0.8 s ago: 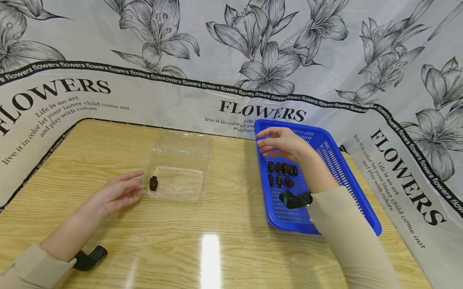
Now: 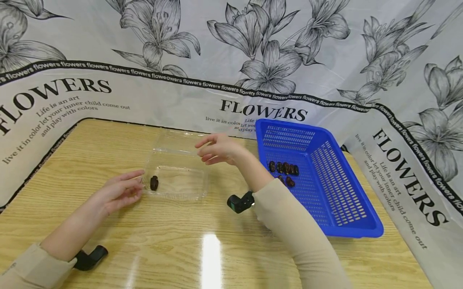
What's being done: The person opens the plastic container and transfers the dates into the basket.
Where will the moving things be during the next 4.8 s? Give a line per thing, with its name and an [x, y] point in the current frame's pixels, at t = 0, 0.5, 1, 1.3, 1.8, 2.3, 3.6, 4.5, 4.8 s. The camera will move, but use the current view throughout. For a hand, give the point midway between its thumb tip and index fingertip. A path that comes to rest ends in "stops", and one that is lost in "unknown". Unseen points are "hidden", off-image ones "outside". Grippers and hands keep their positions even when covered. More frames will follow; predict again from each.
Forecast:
dark brown date: [154, 183] [154, 183] [154, 183] [154, 183] [153, 183] [153, 183] [179, 149] [239, 137] [258, 142]
right hand: [205, 151] [182, 164] [170, 175] [164, 179] [160, 183] [158, 182] [186, 145] [246, 133] [266, 137]

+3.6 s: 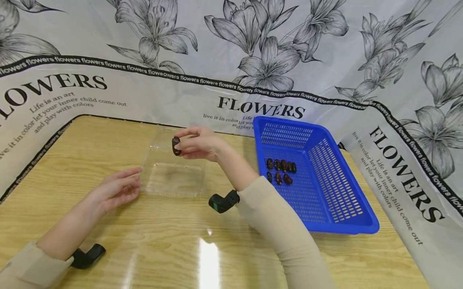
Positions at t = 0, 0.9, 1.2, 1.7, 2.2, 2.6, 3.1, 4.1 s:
dark brown date: [176, 146] [237, 135] [256, 139] [279, 147] [290, 159] [290, 166] [291, 177] [295, 179]
right hand: [184, 142] [244, 130] [263, 134] [286, 143] [297, 155] [295, 163] [297, 173] [299, 174]

